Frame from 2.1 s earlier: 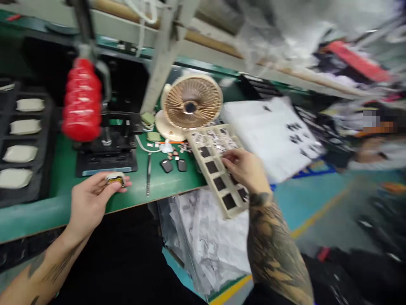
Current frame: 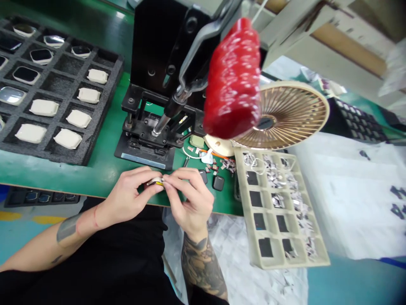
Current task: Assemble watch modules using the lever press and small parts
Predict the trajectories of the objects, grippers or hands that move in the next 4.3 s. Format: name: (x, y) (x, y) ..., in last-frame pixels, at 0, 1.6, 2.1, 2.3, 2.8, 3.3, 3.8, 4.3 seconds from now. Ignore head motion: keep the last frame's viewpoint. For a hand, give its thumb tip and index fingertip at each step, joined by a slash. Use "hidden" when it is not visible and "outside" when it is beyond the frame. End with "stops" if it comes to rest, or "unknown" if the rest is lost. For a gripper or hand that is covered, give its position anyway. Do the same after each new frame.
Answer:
smartwatch module with yellow battery: (156, 181) hidden hidden (159, 175) (155, 174) (157, 175) (155, 171) (150, 176)
cream watch back cover: hidden (287, 260) (298, 277) (268, 256) (162, 178) (157, 176) (155, 170) (151, 175)
right hand: (166, 182)/(161, 178) (275, 259)/(282, 264) (298, 268)/(303, 273) unknown

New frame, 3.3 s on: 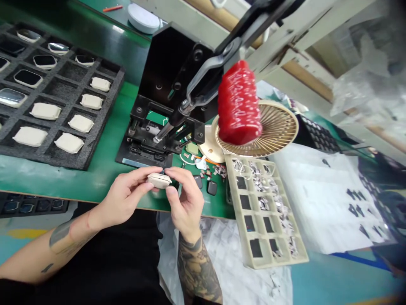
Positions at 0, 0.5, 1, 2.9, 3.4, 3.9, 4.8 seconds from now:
smartwatch module with yellow battery: (84, 60) (84, 60) (84, 60) (84, 60) (92, 94) (106, 149) (147, 178)
closed cream watch module: hidden hidden (151, 142) (56, 85) (64, 87) stops
black tweezers: (178, 183) (178, 183) (178, 183) (178, 183) (178, 183) (204, 194) (183, 184)
press lever with red handle: (239, 105) (239, 105) hidden hidden (207, 133) stops
left hand: (155, 181)/(163, 170) (157, 179)/(159, 165) (158, 193)/(152, 177) (59, 85)/(65, 81) unknown
right hand: (167, 184)/(167, 173) (178, 175)/(172, 169) unknown

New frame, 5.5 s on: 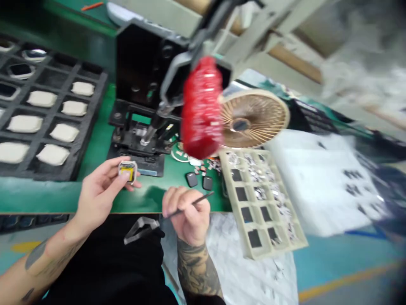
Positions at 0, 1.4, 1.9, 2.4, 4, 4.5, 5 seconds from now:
smartwatch module with yellow battery: (128, 172) (139, 187) (144, 189) (149, 191) hidden hidden (139, 185)
black tweezers: (187, 206) (170, 184) stops
left hand: (129, 173)/(131, 160) (138, 190)/(135, 174) unknown
right hand: (195, 211)/(190, 217) (247, 177)/(237, 171) (243, 172)/(234, 173) (198, 193)/(195, 188) (295, 273)/(303, 280) (316, 283)/(320, 286) unknown

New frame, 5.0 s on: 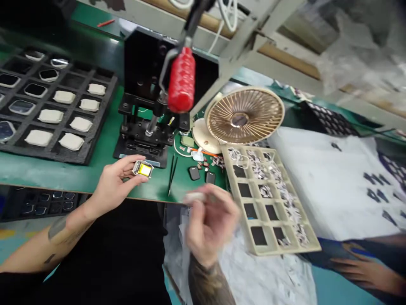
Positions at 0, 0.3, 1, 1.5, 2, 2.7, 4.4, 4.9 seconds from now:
cream watch back cover: hidden (144, 175) (125, 176) (140, 163) (142, 167) (141, 161) hidden hidden
press lever with red handle: (182, 80) (182, 80) (182, 80) (182, 80) (182, 80) (175, 102) hidden hidden
left hand: (149, 176)/(145, 158) (142, 168)/(143, 153) (139, 177)/(143, 154) (138, 168)/(144, 154) (139, 169)/(147, 161) (143, 170)/(143, 153) unknown

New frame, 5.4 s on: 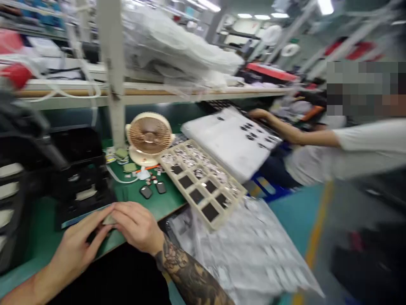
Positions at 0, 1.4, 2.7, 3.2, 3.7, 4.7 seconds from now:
smartwatch module with yellow battery: (110, 219) (49, 228) hidden hidden hidden outside
smartwatch module with yellow battery: outside outside hidden hidden (105, 216) (108, 214)
cream watch back cover: (110, 219) (49, 228) hidden hidden hidden outside
black tweezers: (127, 212) (127, 212) (119, 210) (137, 200) (138, 201) (135, 198)
left hand: (111, 223)/(117, 205) (25, 247)/(30, 226) unknown
right hand: (113, 226)/(108, 213) (119, 191)/(125, 171) (119, 214)/(116, 212) (127, 202)/(123, 201) stops

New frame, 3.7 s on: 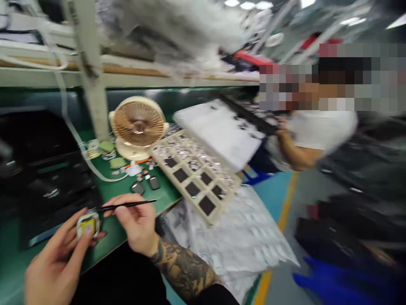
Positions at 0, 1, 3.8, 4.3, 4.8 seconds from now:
smartwatch module with yellow battery: (88, 225) (66, 226) (98, 224) (97, 232) (96, 241)
black tweezers: (127, 204) (116, 202) (143, 205) (127, 211) (301, 190)
left hand: (94, 231)/(88, 208) (91, 229)/(88, 208) (96, 228)/(93, 214) unknown
right hand: (115, 210)/(109, 206) (112, 207)/(109, 202) (135, 211)/(130, 206) (123, 211)/(120, 211) (260, 174)/(245, 182)

